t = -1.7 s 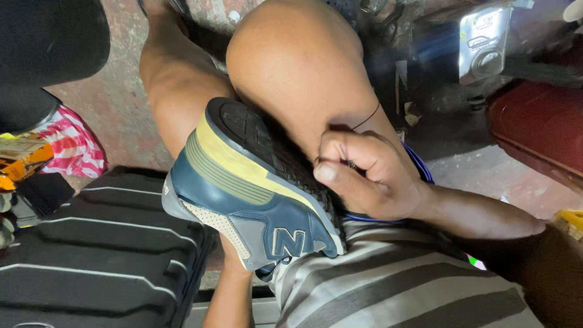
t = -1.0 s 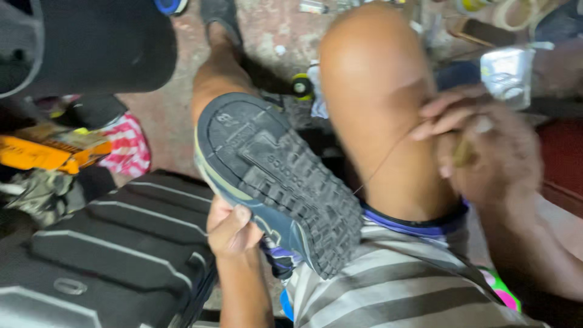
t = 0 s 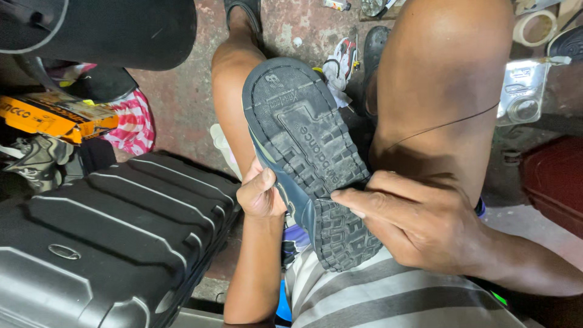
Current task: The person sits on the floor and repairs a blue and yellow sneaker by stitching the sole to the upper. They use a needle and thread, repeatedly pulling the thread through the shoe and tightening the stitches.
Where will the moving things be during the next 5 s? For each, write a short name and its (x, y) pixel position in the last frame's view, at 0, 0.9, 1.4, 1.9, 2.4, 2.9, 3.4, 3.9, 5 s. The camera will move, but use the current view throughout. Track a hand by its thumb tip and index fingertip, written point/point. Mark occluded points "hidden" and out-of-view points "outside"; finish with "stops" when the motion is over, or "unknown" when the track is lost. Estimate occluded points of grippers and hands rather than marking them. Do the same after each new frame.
blue and yellow sneaker: (308, 164) (317, 162) (330, 141) (334, 131) (337, 140) (320, 154) (313, 150) (315, 139) (335, 138)
wooden-handled stitching awl: (364, 203) (382, 202) (416, 178) (413, 169) (456, 154) (432, 162) (412, 153) (405, 156) (436, 144)
left hand: (267, 174)/(285, 130) (281, 177)/(299, 141) (351, 194)/(345, 163) (362, 183)/(352, 152) (311, 185)/(325, 172) (327, 188)/(335, 164) (329, 192)/(334, 179) (335, 180)/(339, 167) (326, 181)/(334, 169)
right hand: (368, 213)/(342, 194) (384, 212)/(358, 191) (408, 180)/(389, 165) (395, 171)/(384, 161) (427, 168)/(407, 160) (408, 166)/(402, 163) (395, 154)/(393, 152) (386, 150)/(388, 152) (406, 155)/(410, 152)

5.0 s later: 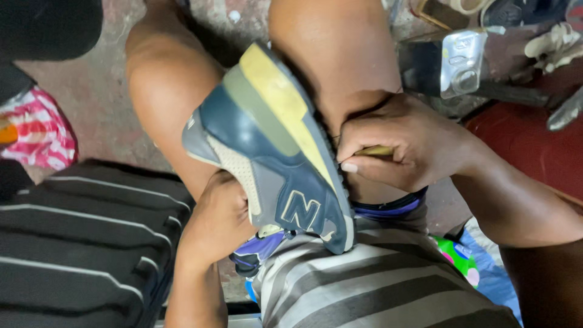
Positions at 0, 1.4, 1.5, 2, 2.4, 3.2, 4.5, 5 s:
blue and yellow sneaker: (269, 150) (271, 149) (271, 153) (268, 154) (265, 148) (265, 146) (282, 121) (281, 115)
wooden-handled stitching awl: (372, 151) (373, 170) (373, 175) (372, 169) (365, 166) (364, 160) (408, 137) (403, 136)
black thread: hidden (400, 113) (392, 119) (378, 117) (373, 114) (371, 109) (366, 107) (384, 97)
left hand: (265, 199)/(272, 185) (218, 156)/(233, 175) (231, 162)/(248, 170) (270, 188)/(274, 188) (274, 191)/(275, 178) (271, 198)/(273, 177) (348, 179)/(335, 164) (366, 149)/(364, 131)
right hand: (343, 165)/(347, 162) (351, 176)/(348, 170) (351, 181)/(347, 175) (348, 178)/(345, 171) (342, 174)/(343, 166) (344, 189)/(355, 162) (373, 157)/(425, 137) (368, 158)/(414, 134)

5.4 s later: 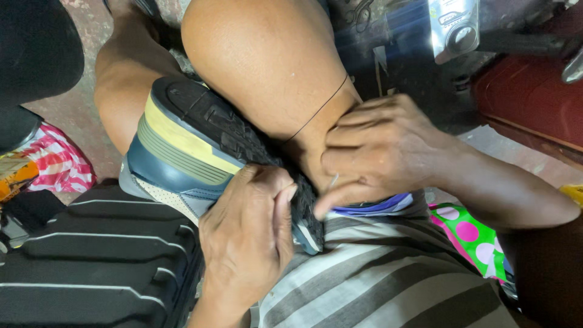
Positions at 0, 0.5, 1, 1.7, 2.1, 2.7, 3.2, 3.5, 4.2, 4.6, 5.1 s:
blue and yellow sneaker: (205, 157) (220, 158) (210, 178) (207, 173) (206, 164) (221, 178) (208, 173) (207, 168) (209, 172) (217, 172) (220, 176)
wooden-handled stitching awl: (342, 171) (335, 169) (314, 197) (315, 177) (325, 178) (341, 179) (308, 186) (311, 180) (309, 182) (347, 179) (340, 169)
black thread: (319, 111) (322, 112) (320, 125) (300, 204) (327, 143) (339, 128) (331, 120) (345, 118) (332, 122) (331, 130) (336, 112)
left hand: (292, 185)/(283, 178) (271, 215)/(260, 213) (223, 243)/(214, 242) (313, 225)/(263, 178) (316, 221)/(271, 167) (182, 225)/(149, 235) (223, 218)/(223, 200) (151, 211)/(144, 243) (250, 206)/(237, 184) (243, 206)/(219, 177) (242, 217)/(245, 191)
right hand: (322, 212)/(344, 161) (320, 171)/(302, 154) (308, 208)/(307, 207) (313, 172)/(315, 166) unknown

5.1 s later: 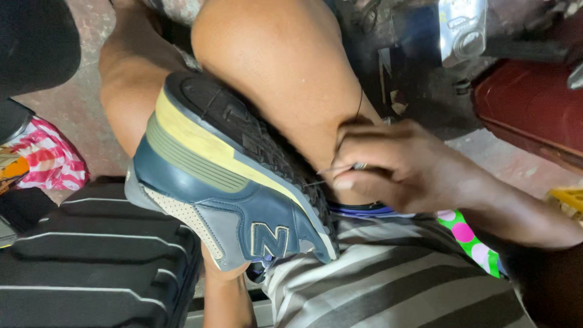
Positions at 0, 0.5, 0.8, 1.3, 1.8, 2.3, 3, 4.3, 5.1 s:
blue and yellow sneaker: (228, 173) (232, 182) (236, 188) (236, 168) (239, 184) (233, 184) (240, 163) (241, 166) (237, 160)
wooden-handled stitching awl: (359, 167) (346, 148) (325, 155) (360, 159) (333, 217) (320, 218) (341, 187) (352, 179) (331, 178)
black thread: (359, 108) (338, 91) (336, 95) (357, 105) (352, 122) stops
left hand: (250, 216)/(253, 190) (238, 204)/(254, 185) (225, 201)/(243, 183) (240, 214)/(237, 189) (217, 224)/(216, 178) (218, 229)/(217, 182) (286, 223)/(272, 198) (265, 204)/(262, 177) (266, 196)/(262, 170)
right hand: (338, 185)/(344, 180) (339, 162)/(338, 176) (298, 170)/(313, 174) (367, 163)/(342, 176) (341, 219)/(316, 212) (328, 222)/(296, 213) (352, 196)/(319, 179) (339, 179)/(331, 179) (315, 178)/(318, 177)

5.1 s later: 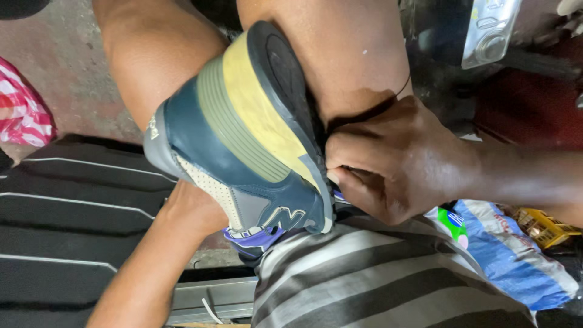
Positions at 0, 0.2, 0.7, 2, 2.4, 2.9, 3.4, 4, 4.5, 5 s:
blue and yellow sneaker: (246, 137) (249, 142) (272, 144) (283, 142) (272, 135) (268, 132) (264, 139) (260, 143) (256, 148) (257, 153)
wooden-handled stitching awl: (360, 171) (370, 168) (404, 165) (420, 158) (414, 155) (413, 154) (402, 164) (376, 163) (387, 140) (427, 91)
black thread: (399, 91) (399, 91) (479, 117) (195, 231) (217, 203) (336, 150) (453, 98) (422, 100) (389, 117) (367, 127)
left hand: (274, 180)/(272, 151) (247, 181)/(238, 162) (186, 189)/(174, 183) (120, 178)/(110, 168) (281, 203)/(286, 188) (238, 170)/(253, 179) (289, 198)/(284, 178) (286, 198)/(280, 175) (261, 197)/(254, 174) (227, 187)/(211, 163)
right hand: (341, 169)/(345, 169) (339, 173)/(352, 173) (368, 175)/(375, 172) (383, 170)/(386, 168) (379, 166)/(380, 165) (381, 170)/(380, 166) (373, 174)/(373, 166) (367, 179)/(364, 159) (351, 176)/(364, 139) (400, 120)/(447, 100)

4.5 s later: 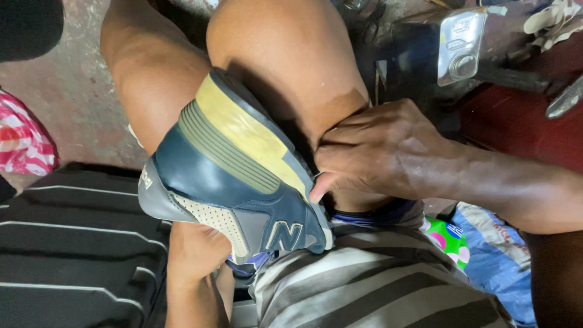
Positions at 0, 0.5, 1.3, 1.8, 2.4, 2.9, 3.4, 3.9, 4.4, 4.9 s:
blue and yellow sneaker: (235, 173) (233, 178) (248, 168) (238, 169) (226, 169) (244, 182) (285, 152) (247, 151) (236, 161) (232, 160)
wooden-handled stitching awl: (346, 164) (387, 115) (366, 194) (365, 209) (375, 188) (383, 171) (357, 153) (329, 151) (346, 167) (331, 153)
black thread: (352, 134) (338, 149) (387, 112) (395, 138) (358, 139) (342, 150) (260, 172) (209, 185) (338, 114) (353, 104)
left hand: (239, 222)/(232, 199) (199, 215)/(184, 191) (300, 224)/(292, 218) (342, 227)/(336, 175) (348, 221)/(311, 157) (192, 231)/(197, 238) (277, 191)/(265, 183) (145, 201)/(135, 230) (263, 204)/(251, 173) (252, 201)/(238, 174)
right hand: (313, 200)/(326, 164) (363, 144)/(409, 122) (349, 224)/(338, 176) (339, 228)/(340, 218) (457, 93)/(457, 88) (380, 187)/(359, 145) (319, 173)/(322, 124) (296, 177)/(303, 121) (325, 205)/(318, 109) (316, 178)/(307, 135)

